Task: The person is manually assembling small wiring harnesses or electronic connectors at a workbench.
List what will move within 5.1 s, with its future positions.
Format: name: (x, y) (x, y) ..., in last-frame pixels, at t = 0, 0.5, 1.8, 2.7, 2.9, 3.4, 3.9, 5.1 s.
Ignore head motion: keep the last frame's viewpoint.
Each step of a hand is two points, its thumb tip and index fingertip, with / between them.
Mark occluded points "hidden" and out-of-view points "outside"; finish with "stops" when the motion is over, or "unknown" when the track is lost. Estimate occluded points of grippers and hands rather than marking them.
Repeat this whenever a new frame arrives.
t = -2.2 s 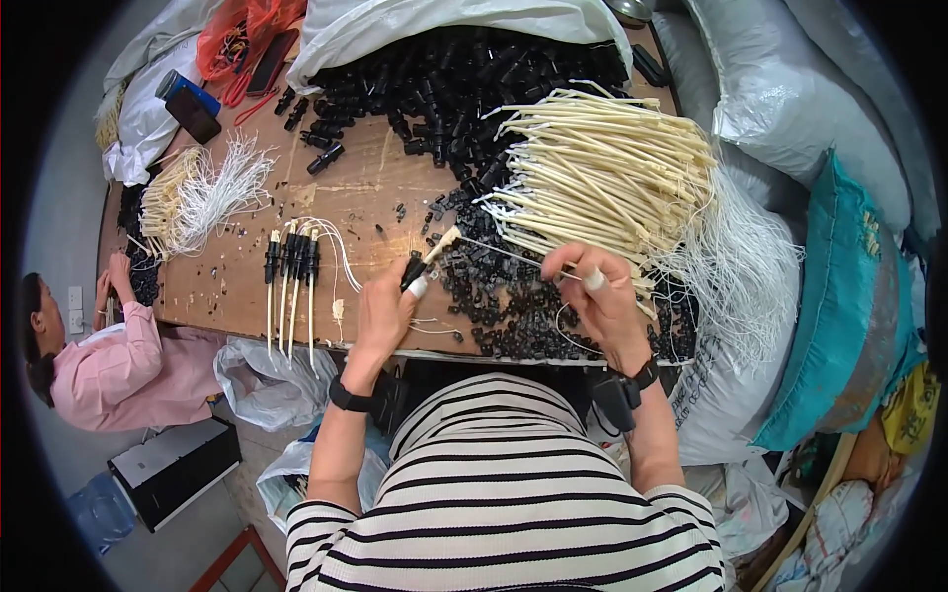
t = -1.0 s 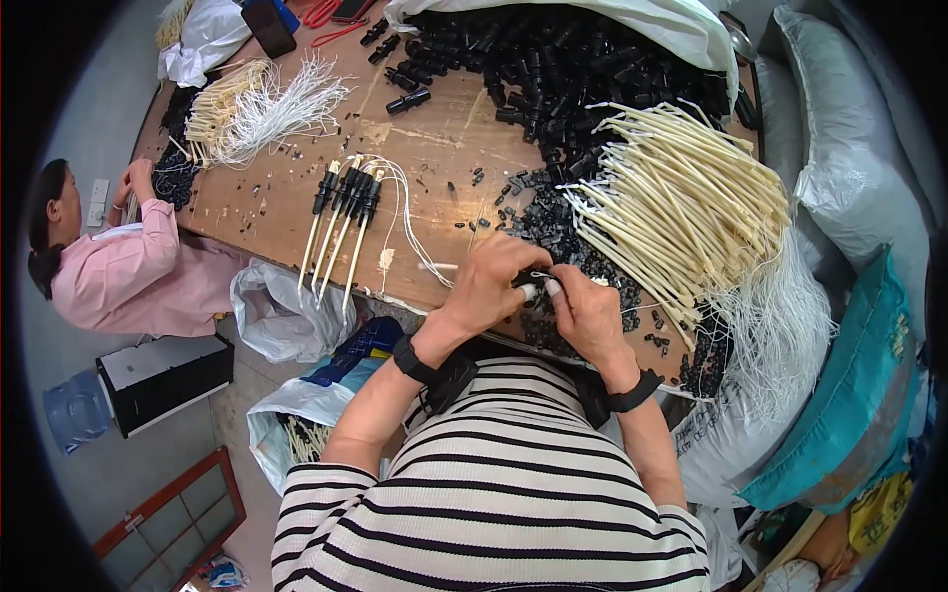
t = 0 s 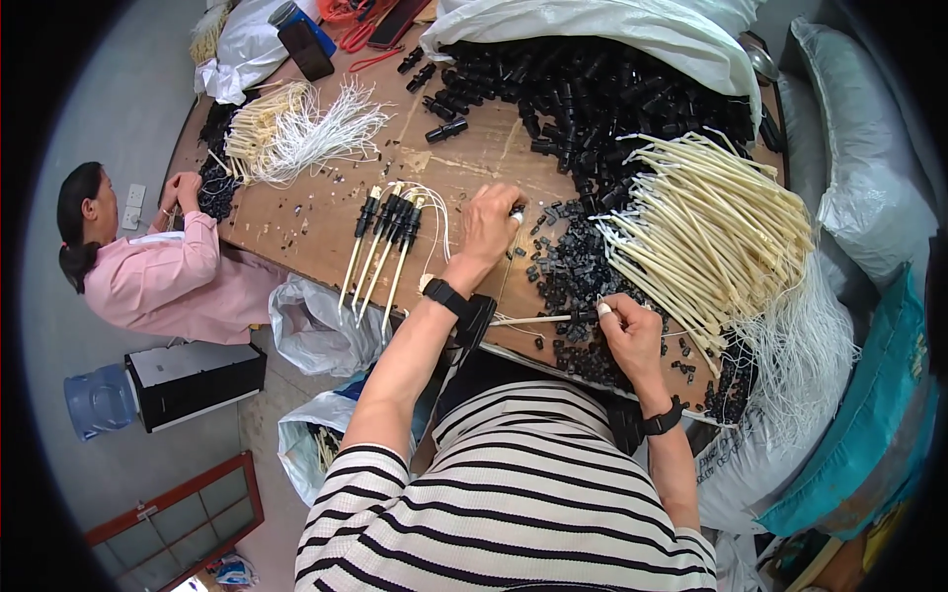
cream corded tube with black connector: (578, 315) (573, 314) (577, 316) (455, 254) (416, 226) (421, 245) stops
left hand: (514, 212)/(520, 194) (579, 288)/(588, 283) (568, 323)/(588, 300) (460, 252)/(462, 241) (425, 236)/(418, 210) (565, 194)/(585, 165) (554, 229)/(578, 217) (598, 324)/(626, 317)
right hand: (604, 308)/(601, 305) (597, 291)/(597, 298) (610, 321)/(605, 296) (588, 275)/(585, 269) (533, 339)/(528, 324) (602, 338)/(602, 323) (682, 323)/(683, 311) (622, 314)/(621, 292)

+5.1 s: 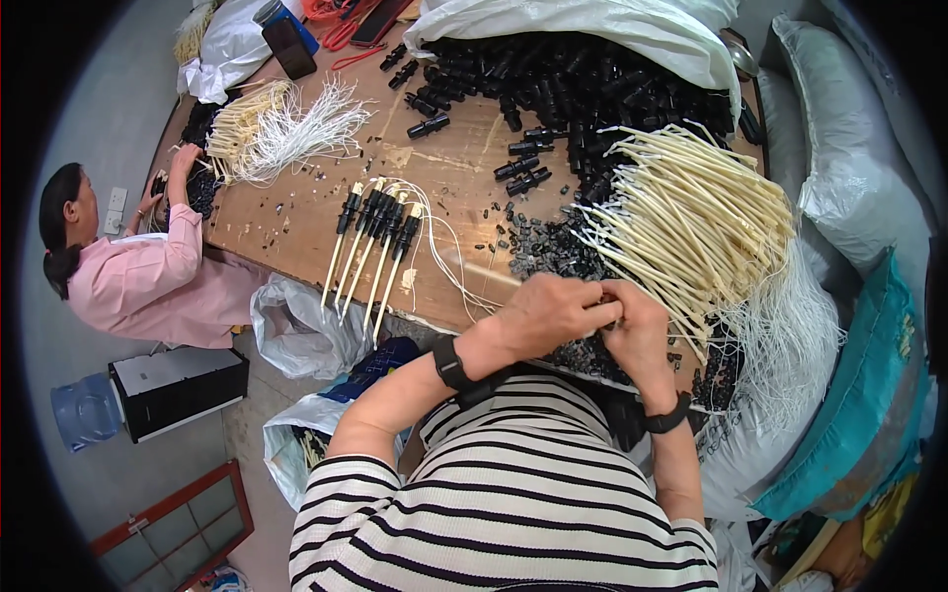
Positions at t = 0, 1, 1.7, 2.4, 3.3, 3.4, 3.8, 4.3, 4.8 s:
black plastic connector: hidden (549, 286) (551, 311) (565, 312) (557, 326) (556, 327) (551, 334) (548, 325) (499, 267)
cream tube with white cord: hidden (517, 300) (477, 314) (523, 317) (483, 309) (483, 308) (522, 341) (501, 328) (477, 286)
left hand: (581, 317)/(609, 308) (545, 301)/(560, 281) (541, 323)/(565, 293) (499, 251)/(506, 234) (561, 293)/(568, 278) (559, 292)/(565, 282) (556, 304)/(571, 289) (534, 337)/(555, 313) (503, 274)/(507, 249)
right hand: (605, 306)/(603, 283) (586, 311)/(585, 298) (571, 319)/(566, 301) (583, 305)/(579, 301) (574, 291)/(572, 291) (574, 293)/(576, 293) (615, 283)/(605, 279) (617, 297)/(628, 259) (712, 279)/(689, 271)

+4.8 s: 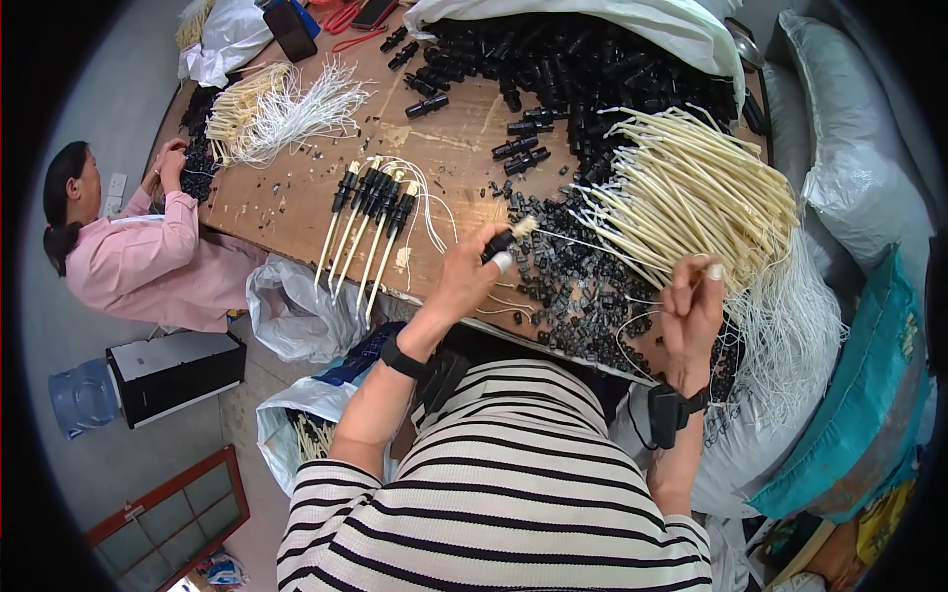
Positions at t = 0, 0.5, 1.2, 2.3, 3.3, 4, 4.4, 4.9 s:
black plastic connector: (498, 244) (545, 272) (546, 304) (556, 304) (555, 299) hidden hidden (563, 279)
cream tube with white cord: (474, 262) (510, 289) (490, 302) (511, 309) (508, 299) (478, 279) (476, 248) (486, 277)
left hand: (502, 252)/(507, 227) (541, 286)/(554, 268) (540, 311)/(562, 283) (481, 257)/(487, 242) (478, 242)/(480, 224) (560, 289)/(584, 274) (551, 274)/(559, 264) (553, 292)/(574, 262)
right hand: (716, 263)/(692, 255) (574, 295)/(576, 288) (562, 306)/(561, 296) (574, 296)/(569, 291) (570, 290)/(566, 295) (572, 289)/(563, 287) (566, 280)/(567, 272) (595, 280)/(586, 265)

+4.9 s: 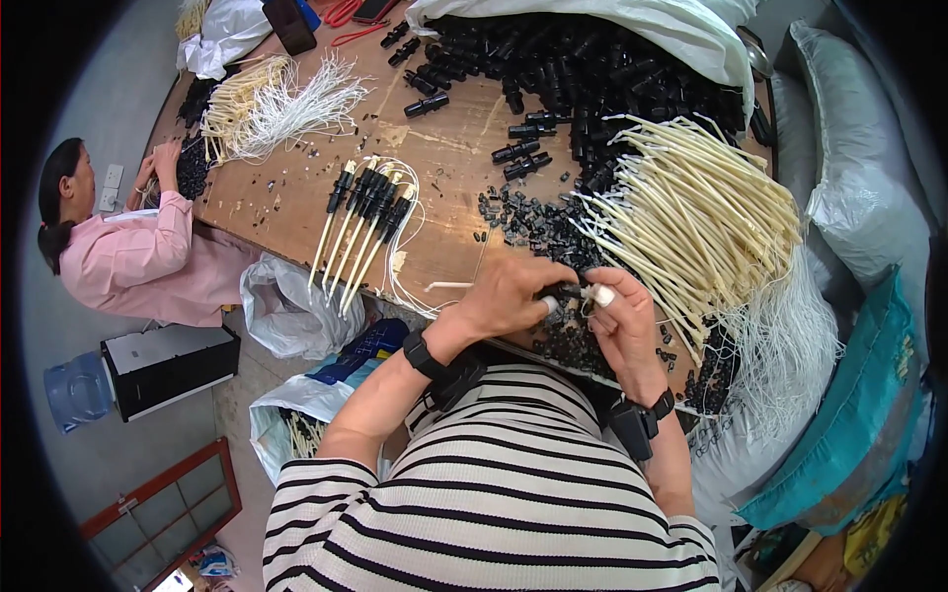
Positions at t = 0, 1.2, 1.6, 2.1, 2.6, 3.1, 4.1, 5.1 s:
black plastic connector: (560, 292) (354, 204) (320, 188) (311, 196) stops
cream tube with white cord: (481, 287) (320, 237) (306, 228) stops
black plastic connector: hidden hidden hidden hidden hidden hidden (512, 210) (507, 232)
cream tube with white cord: hidden hidden hidden hidden hidden hidden (664, 284) (479, 254)
left hand: (549, 302)/(572, 272) (357, 203)/(358, 185) (332, 202)/(323, 171) (473, 186)/(491, 159) (465, 250)/(478, 225) (467, 254)/(480, 229) (504, 226)/(516, 198) (505, 242)/(510, 233)
right hand: (593, 292)/(584, 276) (551, 267)/(550, 256) (531, 240)/(526, 232) (531, 214)/(523, 216) (502, 231)/(502, 244) (467, 140)/(454, 142) (663, 288)/(663, 275) (613, 296)/(612, 287)

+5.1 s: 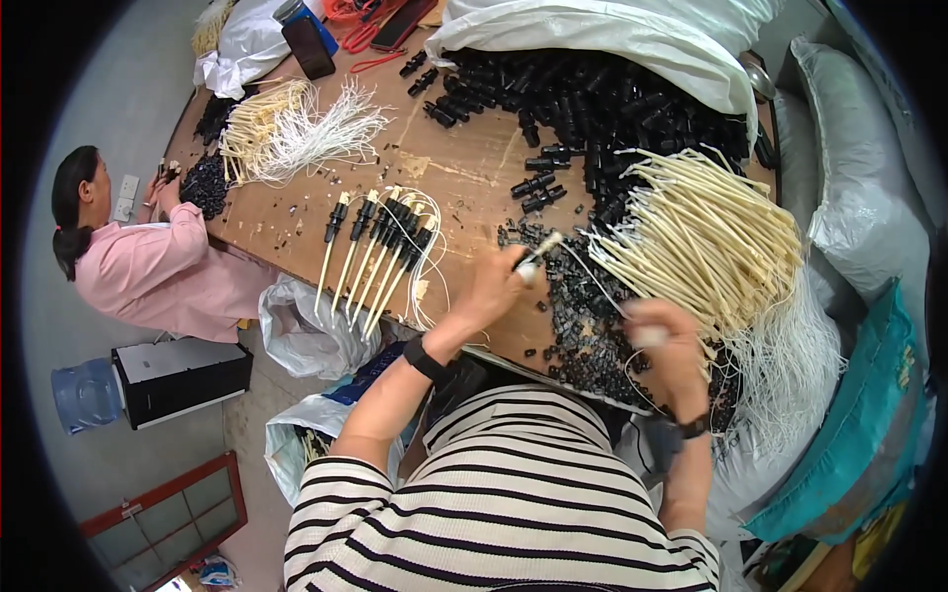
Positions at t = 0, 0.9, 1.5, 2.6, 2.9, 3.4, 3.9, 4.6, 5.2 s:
black plastic connector: (526, 262) (544, 302) hidden (567, 321) hidden hidden hidden hidden hidden
cream tube with white cord: (501, 283) (480, 303) hidden (519, 322) (499, 306) (486, 280) (484, 314) (477, 302) (476, 315)
left hand: (524, 271)/(529, 262) (535, 311)/(560, 289) (548, 325)/(553, 322) (490, 244)/(502, 225) (583, 319)/(597, 308) (560, 302)/(565, 290) (559, 302)/(567, 290) (551, 300)/(563, 292) (556, 307)/(566, 301)
right hand: (627, 324)/(626, 316) (576, 314)/(574, 305) (564, 327)/(558, 316) (585, 312)/(580, 315) (581, 304)/(573, 302) (574, 305)/(575, 294) (571, 311)/(571, 304) (573, 309)/(573, 302) (573, 325)/(573, 317)

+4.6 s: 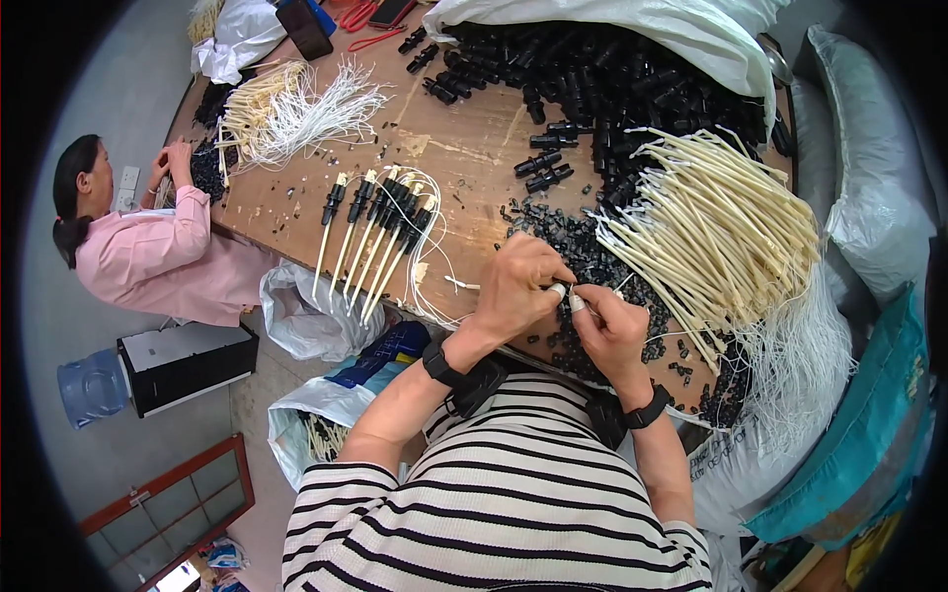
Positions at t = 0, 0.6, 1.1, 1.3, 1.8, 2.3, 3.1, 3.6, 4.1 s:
black plastic connector: hidden hidden hidden (565, 304) (567, 289) (572, 293) (565, 289) (568, 292) (587, 305)
left hand: (554, 285)/(566, 276) (559, 293)/(569, 286) (558, 290)/(566, 285) (557, 290)/(563, 285) (558, 281)/(568, 274) (556, 282)/(566, 275) (562, 285)/(575, 272) (557, 283)/(569, 273) (570, 313)/(599, 282)
right hand: (577, 295)/(576, 288) (576, 312)/(576, 304) (574, 310)/(574, 301) (578, 312)/(580, 304) (582, 301)/(582, 294) (578, 298)/(574, 292) (576, 294)/(574, 286) (578, 296)/(580, 289) (626, 299)/(620, 290)

